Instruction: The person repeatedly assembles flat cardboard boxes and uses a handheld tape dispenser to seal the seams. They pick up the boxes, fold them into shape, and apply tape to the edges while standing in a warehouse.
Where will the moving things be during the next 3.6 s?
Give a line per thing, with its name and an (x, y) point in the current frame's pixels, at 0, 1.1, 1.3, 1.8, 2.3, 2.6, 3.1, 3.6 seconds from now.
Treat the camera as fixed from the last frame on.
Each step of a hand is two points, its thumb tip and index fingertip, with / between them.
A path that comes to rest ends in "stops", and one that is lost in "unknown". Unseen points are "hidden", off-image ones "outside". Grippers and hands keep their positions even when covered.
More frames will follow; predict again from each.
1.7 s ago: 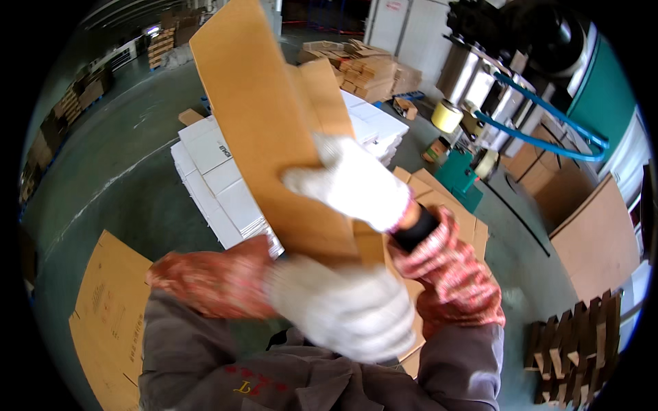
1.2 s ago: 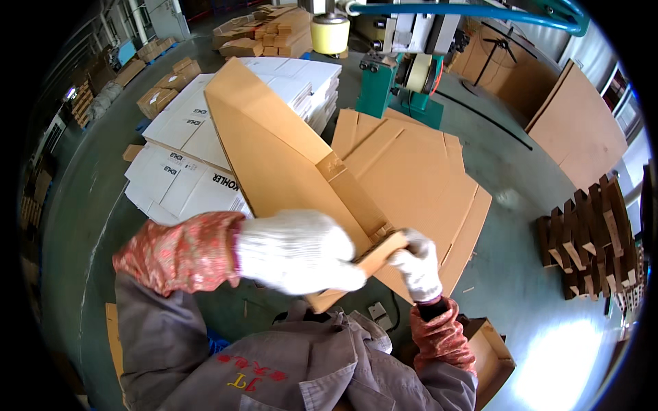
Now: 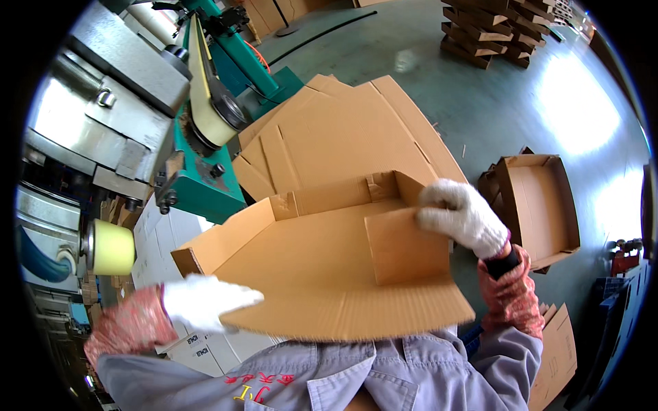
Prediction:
brown cardboard box tray: (319, 257) (244, 297) (218, 272) (197, 240) (210, 239) (236, 249) (369, 138) (348, 139)
left hand: (230, 330)/(256, 298) (124, 326)/(132, 325) (99, 332)/(98, 308) (81, 271)/(81, 251) (88, 250)/(92, 240) (101, 289)/(100, 274) (152, 179)/(154, 159) (131, 158)/(139, 157)
right hand: (422, 217)/(429, 211) (319, 162)/(308, 169) (266, 97)/(260, 99) (261, 47)/(258, 27) (258, 43)/(248, 22) (487, 154)/(410, 111) (574, 48)/(545, 35) (532, 18)/(510, 16)

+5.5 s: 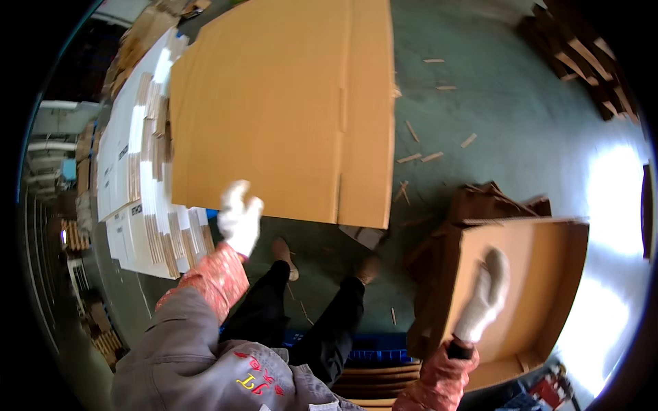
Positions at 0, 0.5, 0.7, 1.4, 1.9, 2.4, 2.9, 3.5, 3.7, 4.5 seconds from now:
brown cardboard box tray: (283, 113) (254, 121) (186, 137) (127, 221) (135, 248) (109, 256) (77, 269) (89, 244) (89, 232) (50, 244)
left hand: (259, 208)/(251, 193) (167, 204)/(175, 202) (110, 212)/(114, 203) (74, 220)/(73, 222) (126, 303)/(106, 251) (87, 271)/(80, 266) (60, 258)/(57, 240) (65, 239)/(62, 222) (64, 224)/(61, 212) unknown
right hand: (485, 278)/(500, 264) (394, 203)/(417, 178) (437, 242)/(450, 184) unknown

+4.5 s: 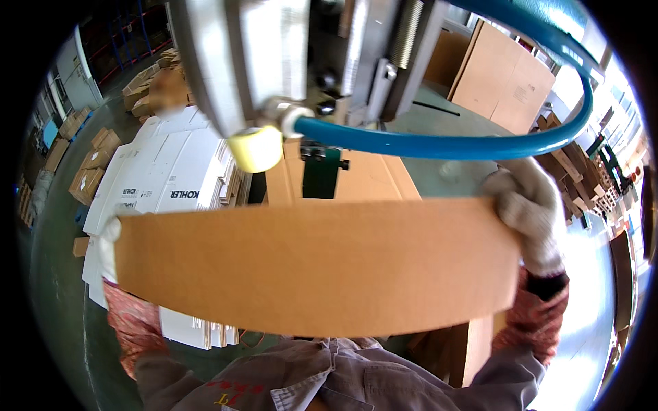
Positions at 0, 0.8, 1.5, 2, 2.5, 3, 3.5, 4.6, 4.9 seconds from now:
brown cardboard box tray: (319, 267) (240, 191) (248, 208) (378, 225) (393, 218) (233, 360) (155, 338) (322, 277) (343, 269)
left hand: (118, 223)/(131, 229) (102, 126)/(112, 124) (109, 136)/(113, 144) (261, 93)/(283, 95) (275, 105)/(287, 99) (183, 371)/(183, 364) (337, 378)/(333, 373) (229, 270)/(231, 225) (228, 262)/(256, 251)
right hand: (504, 211)/(489, 149) (429, 120)/(456, 92) (424, 237)/(416, 203) (578, 238)/(574, 225) (570, 222)/(563, 214) (431, 239)/(431, 220) (171, 372)/(167, 343) (411, 312)/(424, 310) (434, 294)/(430, 283)

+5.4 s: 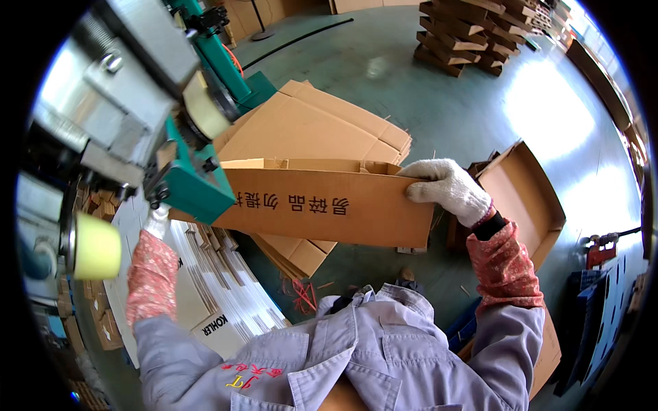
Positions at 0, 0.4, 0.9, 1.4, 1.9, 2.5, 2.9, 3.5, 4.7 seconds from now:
brown cardboard box tray: (308, 206) (279, 274) (188, 259) (188, 233) (285, 227) (344, 137) (346, 147) (547, 165) (524, 177)
left hand: (166, 184)/(168, 171) (141, 322)/(145, 305) (68, 338)/(69, 336) (61, 258)/(64, 250) (128, 313)/(131, 284) (126, 146)/(140, 130) (147, 155)/(162, 153) (541, 194)/(532, 186) (459, 229)/(454, 225)
right hand: (412, 195)/(402, 182) (383, 173)/(349, 151) (246, 55)/(230, 42) (222, 45)/(238, 7) (506, 81)/(451, 68) (506, 24)/(479, 18) (504, 22)/(495, 20) (615, 209)/(614, 200) (538, 298)/(533, 294)

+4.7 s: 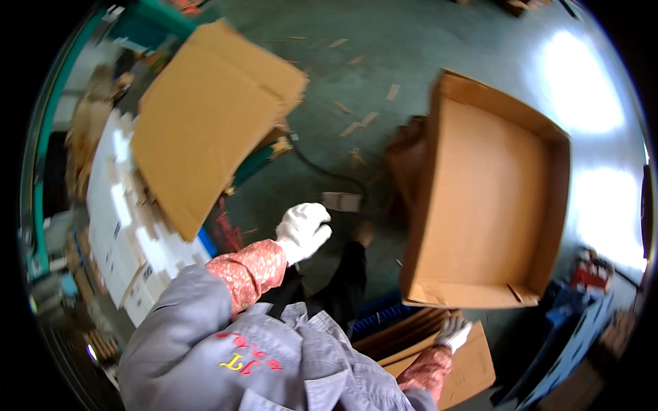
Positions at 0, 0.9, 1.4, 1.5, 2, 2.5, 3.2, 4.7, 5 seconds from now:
brown cardboard box tray: (211, 118) (172, 139) (104, 157) (104, 160) (78, 263) (87, 306) (84, 310) (65, 315) (69, 291)
left hand: (327, 229)/(324, 220) (190, 235)/(192, 238) (64, 252)/(66, 238) (58, 269)/(60, 251) (88, 294)/(87, 279) (113, 277)/(106, 279) (154, 337)/(138, 305) (70, 331)/(71, 322) (56, 315)/(58, 312)
right hand: (470, 325)/(467, 316) (309, 88)/(321, 85) outside unknown

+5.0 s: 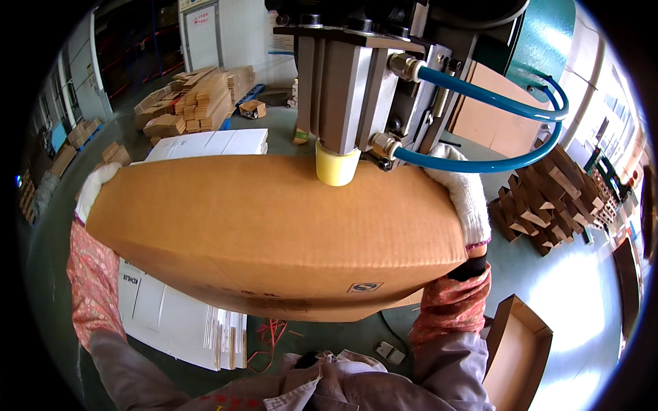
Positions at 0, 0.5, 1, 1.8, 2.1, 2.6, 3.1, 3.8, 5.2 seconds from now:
brown cardboard box tray: (283, 236) (281, 210) (299, 219) (425, 233) (422, 240) (280, 352) (221, 277) (301, 278) (348, 277)
left hand: (114, 164)/(123, 171) (145, 120)/(151, 123) (144, 143)/(146, 154) (336, 114)/(347, 122) (333, 118)/(347, 125) (308, 369)/(301, 359) (343, 365)/(332, 344) (280, 337)/(256, 327) (245, 134)/(238, 136)
right hand: (432, 162)/(427, 151) (435, 151)/(450, 117) (455, 246)/(445, 224) (571, 228)/(564, 220) (569, 224)/(563, 217) (480, 250)/(476, 238) (283, 353)/(245, 328) (334, 349)/(321, 323) (447, 330)/(445, 322)

